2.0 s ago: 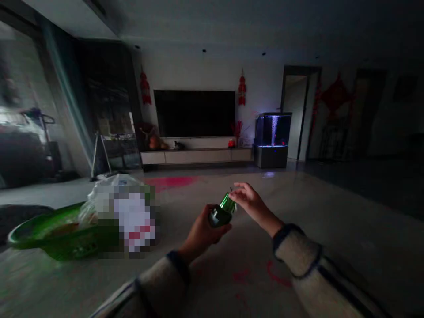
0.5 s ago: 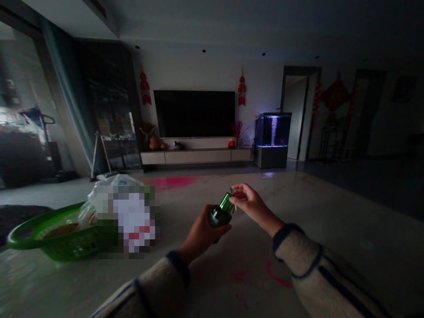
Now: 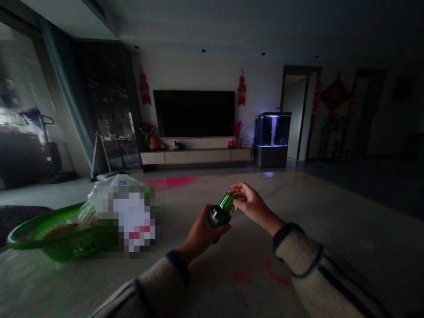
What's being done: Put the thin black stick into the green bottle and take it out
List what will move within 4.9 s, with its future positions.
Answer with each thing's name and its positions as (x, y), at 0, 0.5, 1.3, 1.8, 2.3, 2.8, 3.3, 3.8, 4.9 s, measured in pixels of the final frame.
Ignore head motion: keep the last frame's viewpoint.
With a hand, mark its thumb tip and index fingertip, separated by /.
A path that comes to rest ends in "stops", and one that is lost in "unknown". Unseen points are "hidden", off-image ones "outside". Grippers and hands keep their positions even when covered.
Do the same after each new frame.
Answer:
green bottle cap: (227, 202) (227, 203) (228, 204) (228, 204) (227, 203) (229, 199) (228, 200) (232, 205) (256, 209)
right hand: (234, 202)/(232, 190) (229, 200)/(232, 188) (229, 197)/(233, 187) (230, 197)/(232, 189) (233, 200)/(231, 188) (234, 194)/(234, 187) (235, 197)/(231, 193) (234, 213)/(230, 201) (257, 217)/(258, 209)

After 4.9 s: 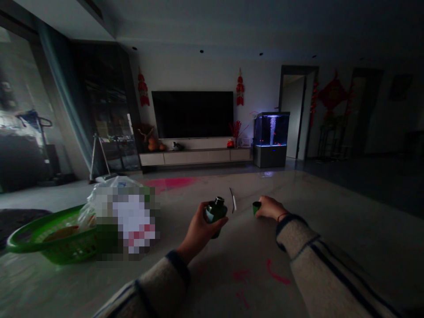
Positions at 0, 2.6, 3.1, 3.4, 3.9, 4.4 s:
left hand: (227, 219)/(215, 207) (211, 219)/(212, 206) (215, 217)/(212, 207) (213, 214)/(211, 206) (212, 215)/(211, 206) (207, 216)/(208, 209)
right hand: (258, 217)/(258, 209) (217, 231)/(219, 215) (213, 225)/(219, 212) (214, 224)/(218, 212) (216, 225)/(218, 213) (238, 212)/(230, 210)

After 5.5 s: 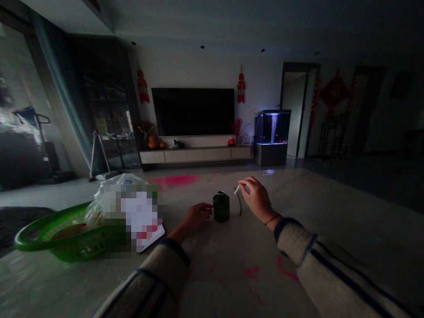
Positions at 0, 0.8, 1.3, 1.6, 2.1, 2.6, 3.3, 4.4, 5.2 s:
short white stick: (237, 189) (223, 181) (223, 183) (222, 189) (220, 192) hidden hidden hidden hidden
thin black stick: (239, 201) (239, 201) (239, 201) (239, 201) (239, 201) (239, 201) (239, 201) (234, 197) (229, 171)
right hand: (241, 185)/(238, 184) (226, 167)/(225, 167) (225, 172)/(224, 173) (222, 182)/(221, 183) (220, 191)/(218, 191) (219, 192)/(217, 193) (220, 190)/(218, 191) (244, 202)/(240, 202) (231, 183)/(230, 186)

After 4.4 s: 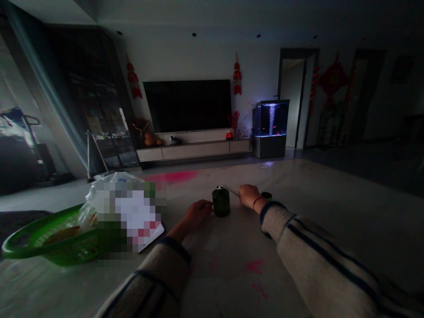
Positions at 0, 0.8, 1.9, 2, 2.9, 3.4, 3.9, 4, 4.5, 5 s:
thin black stick: (232, 192) (225, 165) (214, 158) (214, 158) (235, 162) (233, 157) (234, 162) (235, 161) (226, 176) (226, 175)
left hand: (210, 208)/(213, 205) (210, 208)/(212, 205) (218, 197)/(217, 198) (217, 198)/(216, 199) (216, 202)/(215, 204) (209, 198)/(205, 195) (212, 202)/(209, 200) (212, 202)/(209, 200) (213, 202)/(211, 200) (214, 203)/(213, 201)
right hand: (243, 195)/(239, 195) (229, 178)/(228, 180) (216, 180)/(214, 180) (216, 180)/(214, 180) (240, 158)/(236, 156) (248, 145)/(249, 146) (245, 149)/(244, 149) (242, 152)/(241, 151) (231, 167)/(230, 166) (227, 171)/(226, 172)

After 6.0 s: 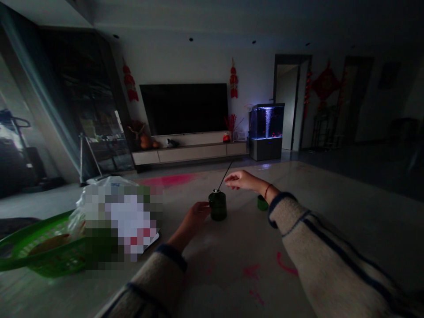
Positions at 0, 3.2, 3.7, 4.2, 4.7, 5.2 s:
green glass bottle: (218, 206) (221, 186) stops
thin black stick: (225, 177) (228, 166) stops
left hand: (213, 208)/(209, 206) (205, 219)/(205, 216) stops
right hand: (225, 187)/(224, 183) (220, 199)/(220, 191) stops

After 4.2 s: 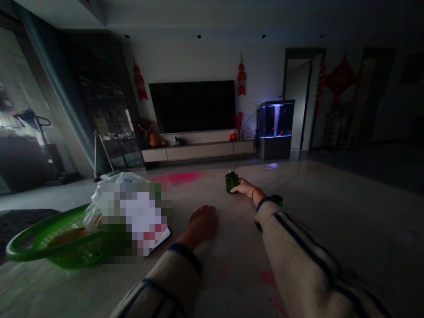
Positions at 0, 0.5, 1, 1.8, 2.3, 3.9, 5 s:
thin black stick: (238, 162) (238, 163) (237, 163) (235, 163) (235, 164) (226, 164) (224, 162)

